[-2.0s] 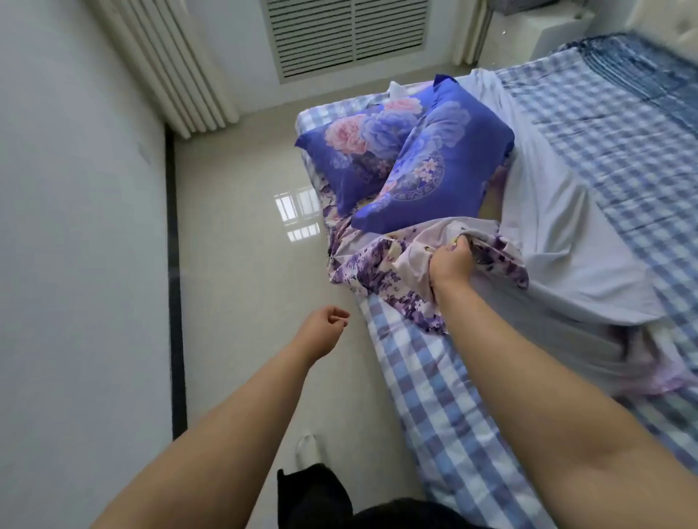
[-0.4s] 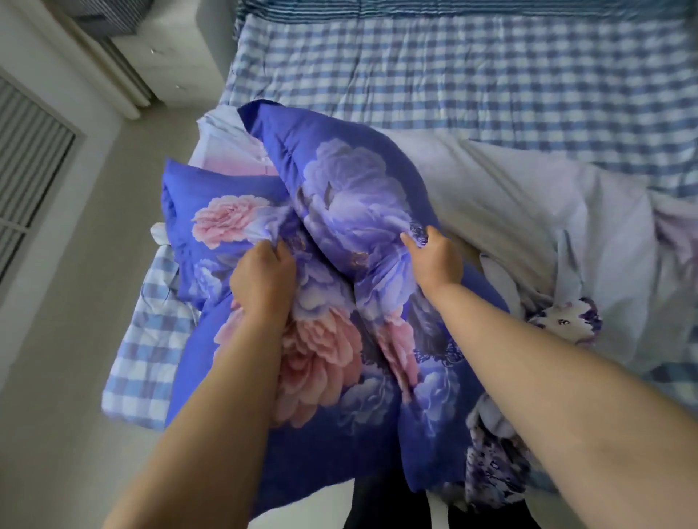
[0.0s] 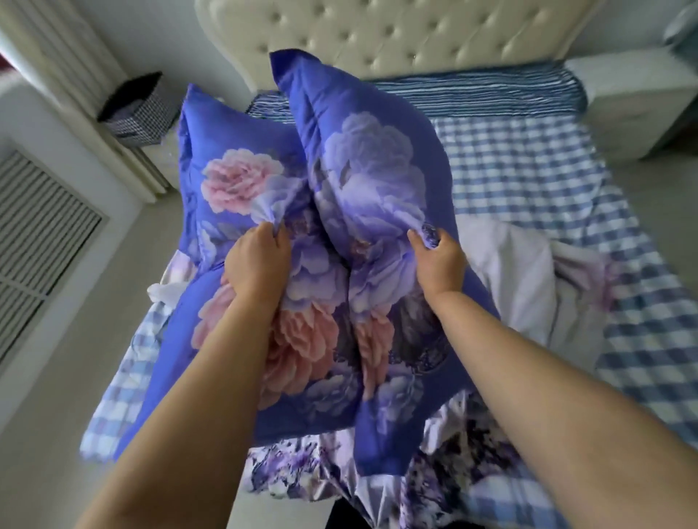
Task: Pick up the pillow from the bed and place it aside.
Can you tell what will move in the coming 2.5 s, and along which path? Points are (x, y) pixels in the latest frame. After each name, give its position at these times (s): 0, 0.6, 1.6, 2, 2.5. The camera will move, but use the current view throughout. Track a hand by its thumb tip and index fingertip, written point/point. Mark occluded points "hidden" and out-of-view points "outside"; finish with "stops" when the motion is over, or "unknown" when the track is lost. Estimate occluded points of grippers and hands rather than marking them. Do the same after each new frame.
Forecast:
blue floral pillow: (390, 267) outside outside stops
blue floral pillow: (278, 300) (562, 344) outside (673, 407) (646, 405)
lilac floral sheet: (513, 300) (513, 300) (513, 300) (513, 300) (369, 318)
left hand: (281, 223)/(270, 242) (560, 251)/(535, 266) outside/(696, 353) (646, 411)/(633, 408) (453, 376)/(451, 384)
right hand: (414, 231)/(422, 239) outside outside (660, 433)/(662, 400) (534, 404)/(547, 392)

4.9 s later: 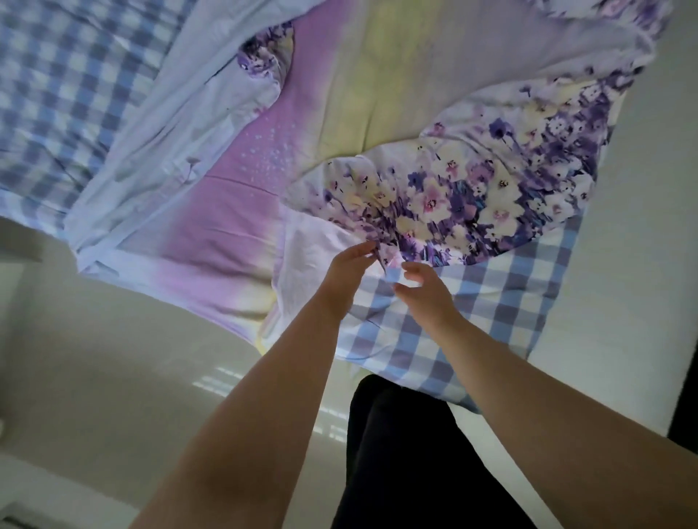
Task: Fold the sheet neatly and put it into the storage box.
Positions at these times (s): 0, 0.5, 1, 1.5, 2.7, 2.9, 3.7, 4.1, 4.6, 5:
lilac floral sheet: (376, 142) (403, 61) (343, 22) (336, 66) outside outside outside hidden outside outside
left hand: (371, 262)/(380, 248) (329, 186)/(339, 176) (257, 54)/(266, 59) (265, 45)/(266, 56) (271, 130)/(286, 86) (228, 177)/(258, 144) unknown
right hand: (394, 284)/(400, 266) (394, 171)/(387, 172) (319, 82)/(316, 94) (326, 92)/(319, 103) (274, 95)/(277, 103) (223, 117)/(213, 135) unknown

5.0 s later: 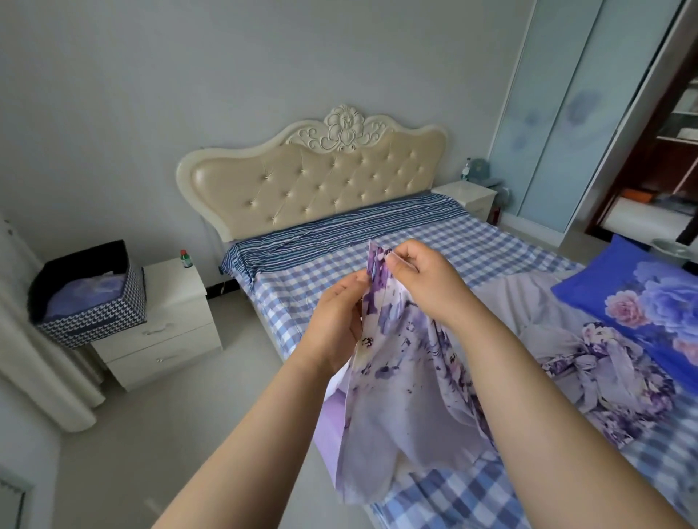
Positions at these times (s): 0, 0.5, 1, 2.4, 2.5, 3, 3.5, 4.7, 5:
lilac floral sheet: (436, 382) (470, 374) (472, 368) (430, 368) (410, 372) (196, 366) (202, 365) (316, 357) (302, 343)
left hand: (372, 278)/(391, 277) (411, 269)/(412, 267) (398, 271)/(405, 280) (258, 245)/(269, 261) (229, 245)/(240, 261) outside (30, 201)/(30, 225) (155, 246)/(162, 257) (293, 266)/(293, 277)
right hand: (385, 254)/(386, 266) (410, 245)/(411, 254) (408, 266)/(419, 276) (413, 289)/(429, 302) (393, 289)/(412, 302) (112, 254)/(140, 269) (245, 286)/(251, 285) (326, 296)/(344, 310) (276, 269)/(283, 285)

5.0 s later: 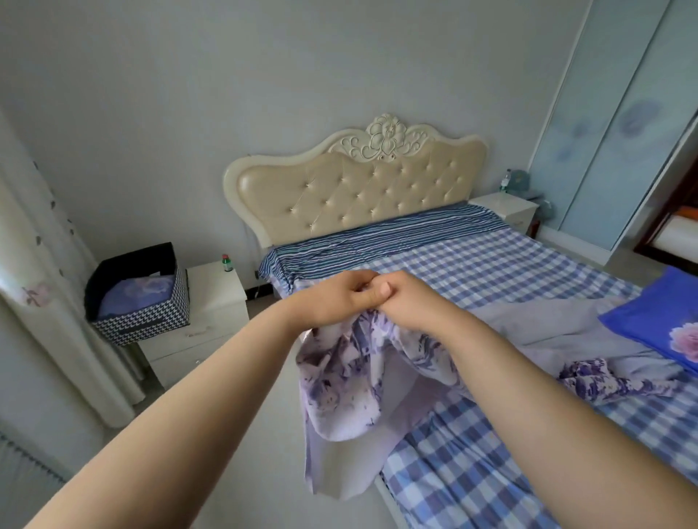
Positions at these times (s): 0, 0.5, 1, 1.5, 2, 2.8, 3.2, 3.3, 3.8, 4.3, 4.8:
lilac floral sheet: (398, 376) (399, 384) (402, 381) (408, 362) (407, 358) (275, 340) (251, 329) (253, 323) (265, 314) (202, 283) (197, 216)
left hand: (393, 292)/(385, 302) (357, 303)/(346, 313) (328, 279)/(325, 289) (322, 259)/(322, 268) (308, 252)/(303, 272) (195, 217)/(200, 221) (175, 218)/(186, 221) (180, 214)/(191, 219) (204, 196)/(211, 200) (173, 139)/(170, 154) (167, 114)/(177, 127)
right hand: (365, 292)/(375, 310) (371, 346)/(387, 341) (402, 362)/(424, 366) (425, 352)/(425, 352) (452, 354)/(456, 359) (378, 363)/(391, 367) (375, 320)/(381, 328) (379, 309)/(384, 318) (374, 305)/(384, 308) (244, 277)/(246, 286) (255, 133)/(255, 140)

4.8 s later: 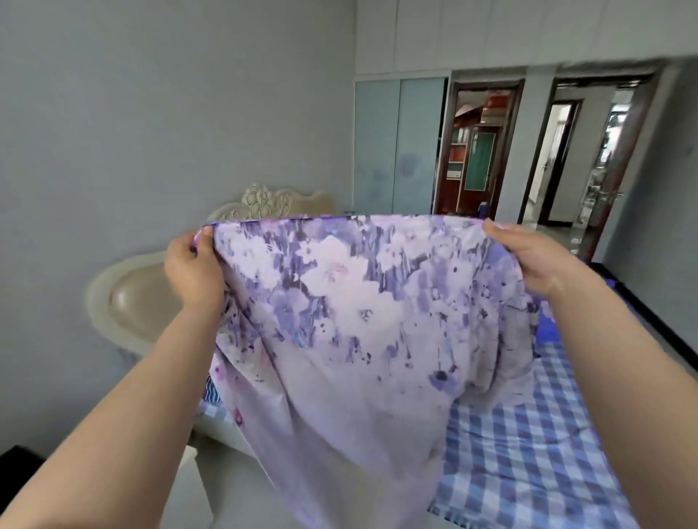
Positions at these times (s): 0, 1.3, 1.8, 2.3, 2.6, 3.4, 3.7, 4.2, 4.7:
lilac floral sheet: (365, 349) (431, 378) (425, 393) (406, 406) (399, 409) (401, 409) (402, 410) (390, 411) (342, 397)
left hand: (204, 231)/(213, 246) (433, 306)/(432, 302) (410, 306)/(385, 316) (364, 315)/(357, 326) (345, 317)/(337, 326) (343, 318)/(327, 330) (354, 325)/(339, 337) (322, 345)/(295, 351) (215, 285)/(207, 305)
right hand: (476, 231)/(462, 237) (414, 291)/(425, 309) (443, 366)/(432, 370) (444, 369)/(447, 367) (436, 389)/(441, 373) (434, 381)/(448, 390) (434, 390)/(438, 403) (437, 330)/(448, 330) (360, 325)/(376, 331)

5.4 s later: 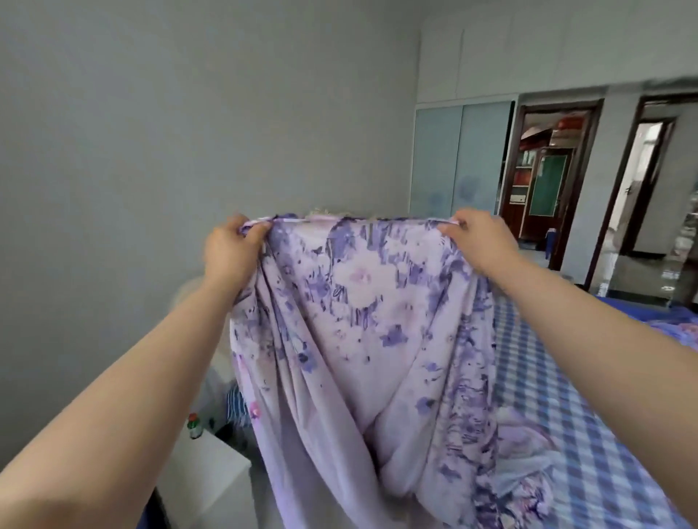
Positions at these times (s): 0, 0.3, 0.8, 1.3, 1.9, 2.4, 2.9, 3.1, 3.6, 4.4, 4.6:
lilac floral sheet: (371, 376) (400, 386) (424, 376) (438, 428) (409, 446) (401, 439) (386, 434) (387, 430) (387, 432) (397, 444) (409, 447)
left hand: (260, 219)/(252, 236) (310, 243)/(288, 260) (317, 209)/(313, 234) (448, 312)/(455, 292) (397, 297)/(379, 314) (361, 274)/(349, 293) (380, 270)/(363, 289) (390, 274)/(370, 294) (361, 270)/(344, 290) (359, 307)/(339, 321) (375, 331)/(352, 338)
right hand: (444, 222)/(459, 236) (470, 248)/(500, 257) (521, 278)/(503, 287) (433, 299)/(436, 312) (446, 434)/(444, 432) (470, 393)/(484, 399) (417, 437)/(417, 426) (405, 414)/(418, 419) (445, 435)/(441, 440) (516, 436)/(507, 447) (574, 421)/(567, 428)

